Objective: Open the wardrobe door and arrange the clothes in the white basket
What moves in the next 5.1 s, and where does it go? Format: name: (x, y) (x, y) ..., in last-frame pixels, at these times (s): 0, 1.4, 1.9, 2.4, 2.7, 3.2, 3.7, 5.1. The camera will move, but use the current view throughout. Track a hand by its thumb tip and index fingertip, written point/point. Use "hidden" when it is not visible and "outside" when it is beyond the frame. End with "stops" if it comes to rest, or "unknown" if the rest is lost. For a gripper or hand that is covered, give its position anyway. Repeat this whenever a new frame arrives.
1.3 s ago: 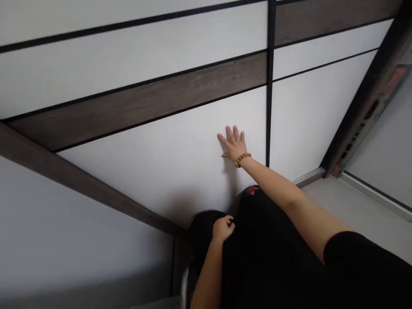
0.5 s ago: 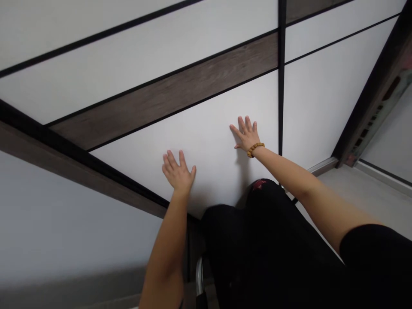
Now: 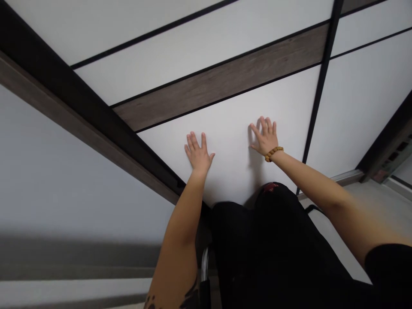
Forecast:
white sliding wardrobe door with wood stripe: (229, 116) (202, 136) (202, 138) (213, 132) (228, 128) (239, 128) (226, 137) hidden
white perforated plastic basket: hidden (194, 147) (194, 147) (194, 147) (194, 147) (194, 147) (194, 147) (203, 139)
left hand: (214, 154)/(204, 133) (200, 153)/(186, 150) (204, 156)/(201, 151) (206, 198)/(204, 191) (214, 219)/(215, 210) (213, 218)/(215, 214) (210, 209)/(213, 205) (200, 151)/(194, 149)
right hand: (251, 145)/(251, 123) (212, 168)/(206, 151) (205, 165)/(202, 146) (216, 161)/(214, 141) (226, 157)/(226, 139) (245, 167)/(249, 153) (243, 167)/(247, 175) unknown

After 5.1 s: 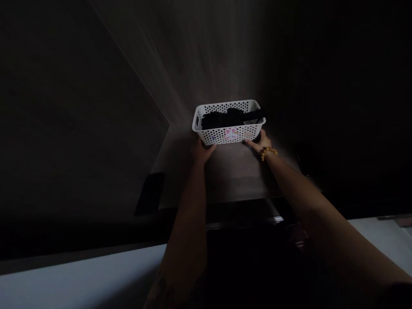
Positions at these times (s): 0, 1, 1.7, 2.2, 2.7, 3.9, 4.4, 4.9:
white perforated plastic basket: (229, 124) (250, 184) (255, 206) stops
black folded garment: (230, 118) (252, 176) (253, 190) (244, 181) outside hidden hidden hidden
left hand: (214, 145)/(203, 136) (214, 207)/(208, 199) (224, 248)/(214, 233) (254, 281)/(252, 270) outside/(226, 308) outside outside outside

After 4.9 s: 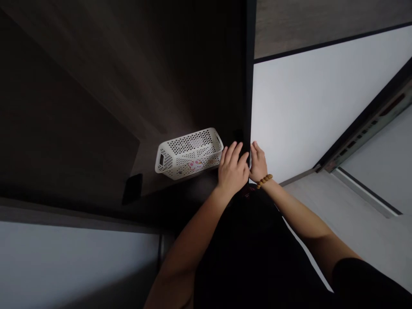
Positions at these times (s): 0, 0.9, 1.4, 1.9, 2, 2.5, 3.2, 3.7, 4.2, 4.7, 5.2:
white sliding wardrobe door with wood stripe: (322, 86) (239, 107) (232, 107) (284, 85) (275, 85) (173, 116) (155, 122) (149, 121) (160, 122) stops
left hand: (247, 164)/(250, 152) (211, 158)/(223, 138) (218, 173)/(214, 151) (211, 171)/(184, 156) (215, 170)/(182, 156) (170, 180)/(132, 168) (159, 193)/(131, 185) (161, 200)/(137, 188) (171, 210)/(165, 200) (187, 211)/(197, 229) (183, 213)/(196, 229)
right hand: (244, 163)/(250, 143) (256, 152)/(279, 127) (259, 167)/(270, 145) (291, 143)/(318, 118) (292, 141)/(316, 118) (252, 155)/(270, 129) (239, 163)/(254, 139) (234, 165)/(249, 141) (238, 185)/(239, 169) (238, 189)/(243, 209) (240, 189)/(244, 209)

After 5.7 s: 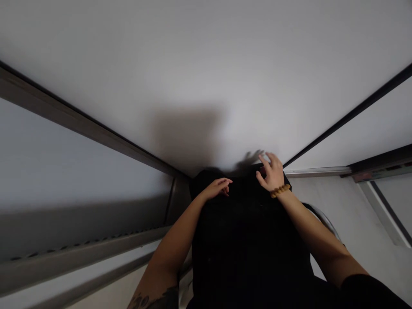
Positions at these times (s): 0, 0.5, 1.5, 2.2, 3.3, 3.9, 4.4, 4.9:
white sliding wardrobe door with wood stripe: (219, 56) (226, 57) (241, 76) (253, 94) (279, 94) (309, 95) (327, 104) (337, 117)
left hand: (231, 181)/(232, 183) (207, 169)/(197, 155) (222, 162)/(201, 152) (224, 167)/(209, 155) (225, 166)/(220, 154) (234, 171)/(232, 154) (234, 171)/(234, 159) (236, 172)/(236, 162)
right hand: (256, 171)/(258, 156) (254, 153)/(258, 133) (244, 168)/(248, 148) (242, 169)/(247, 150) (243, 168)/(252, 149) (237, 174)/(241, 154) (241, 171)/(253, 152) (252, 163)/(268, 149)

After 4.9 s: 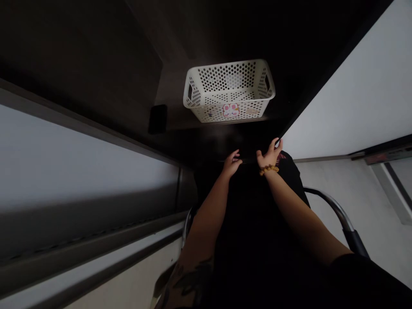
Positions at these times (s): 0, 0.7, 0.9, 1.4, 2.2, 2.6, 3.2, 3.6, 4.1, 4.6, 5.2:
white sliding wardrobe door with wood stripe: (370, 90) (383, 102) (385, 108) (384, 115) (402, 109) stops
white perforated plastic basket: (229, 92) (229, 92) (229, 92) (229, 92) (229, 92) (229, 92) (224, 91) (223, 84) (220, 68) (215, 55) (211, 46)
black folded garment: hidden hidden hidden hidden (251, 193) (252, 201) (225, 88) (225, 83) (221, 66) (216, 51) (211, 41)
left hand: (240, 161)/(240, 150) (242, 162)/(242, 151) (242, 162)/(242, 151) (243, 163)/(243, 152) (245, 192)/(247, 184) (228, 215)/(234, 188) (213, 108)/(186, 82) (214, 101)/(189, 78) (211, 81)/(193, 70) (207, 63)/(191, 58) (202, 51)/(188, 44)
right hand: (258, 151)/(276, 135) (276, 143)/(296, 136) (281, 142)/(301, 137) (288, 142)/(311, 138) (258, 194)/(255, 188) (274, 199)/(268, 191) (249, 80)/(256, 65) (235, 105)/(253, 75) (226, 80)/(246, 60) (221, 62)/(239, 45) (216, 53)/(232, 37)

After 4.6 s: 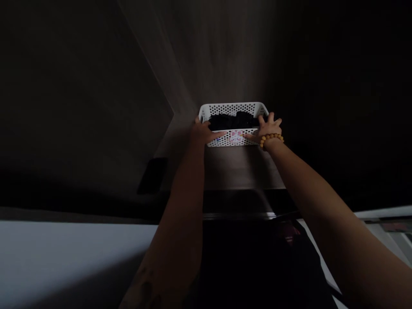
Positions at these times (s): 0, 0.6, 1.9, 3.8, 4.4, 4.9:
white sliding wardrobe door with wood stripe: outside outside outside outside (406, 99) (316, 88)
white perforated plastic basket: (234, 124) (229, 115) (234, 118) (234, 118) (234, 118) hidden
black folded garment: (234, 121) (230, 111) (238, 111) (238, 111) hidden hidden
left hand: (225, 133)/(210, 125) (221, 120)/(207, 112) (223, 171)/(218, 159) unknown
right hand: (240, 134)/(258, 119) (235, 123)/(251, 110) unknown

